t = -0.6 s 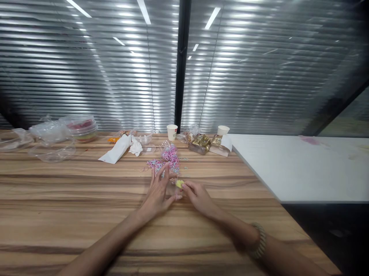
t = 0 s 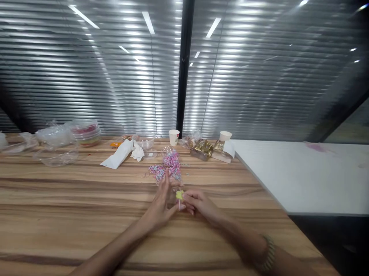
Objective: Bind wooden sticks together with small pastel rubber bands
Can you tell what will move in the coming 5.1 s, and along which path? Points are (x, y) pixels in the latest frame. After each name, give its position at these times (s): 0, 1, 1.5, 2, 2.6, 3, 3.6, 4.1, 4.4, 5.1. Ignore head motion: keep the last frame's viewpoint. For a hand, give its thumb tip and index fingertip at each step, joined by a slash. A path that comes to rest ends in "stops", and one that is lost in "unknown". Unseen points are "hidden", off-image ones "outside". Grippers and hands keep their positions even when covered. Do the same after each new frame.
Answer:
yellow utility knife: (180, 195) (187, 187) (186, 187) (177, 203) (181, 197) (178, 198) (175, 199) (173, 198) (174, 197) (189, 184)
small pale pink rubber band: (179, 202) (179, 195) (181, 195) (171, 193) (176, 196) (179, 198) (172, 192) (172, 192) (173, 191) (175, 194)
left hand: (182, 206)/(165, 172) (178, 199)/(177, 176) (176, 204)/(178, 188) (174, 189)/(167, 187) (172, 206)/(181, 202) (176, 189)/(166, 183) (170, 191)/(167, 182) (170, 190)/(165, 184) (169, 192)/(167, 186) (175, 197)/(173, 190)
right hand: (181, 195)/(186, 208) (184, 190)/(180, 191) (185, 189)/(181, 194) (178, 206)/(170, 205) (176, 198)/(177, 207) unknown

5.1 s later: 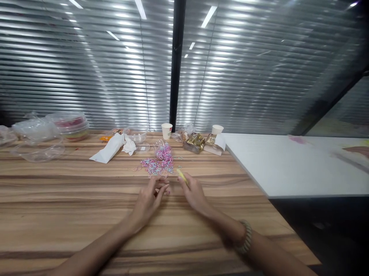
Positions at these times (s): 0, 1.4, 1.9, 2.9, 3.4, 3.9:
yellow utility knife: (182, 176) (162, 175) (147, 186) outside outside hidden
left hand: (166, 188)/(165, 182) (156, 175)/(153, 167) (161, 176)/(157, 169) unknown
right hand: (179, 178)/(177, 181) (170, 197)/(169, 195) (177, 185)/(174, 184) (255, 162)/(255, 154) unknown

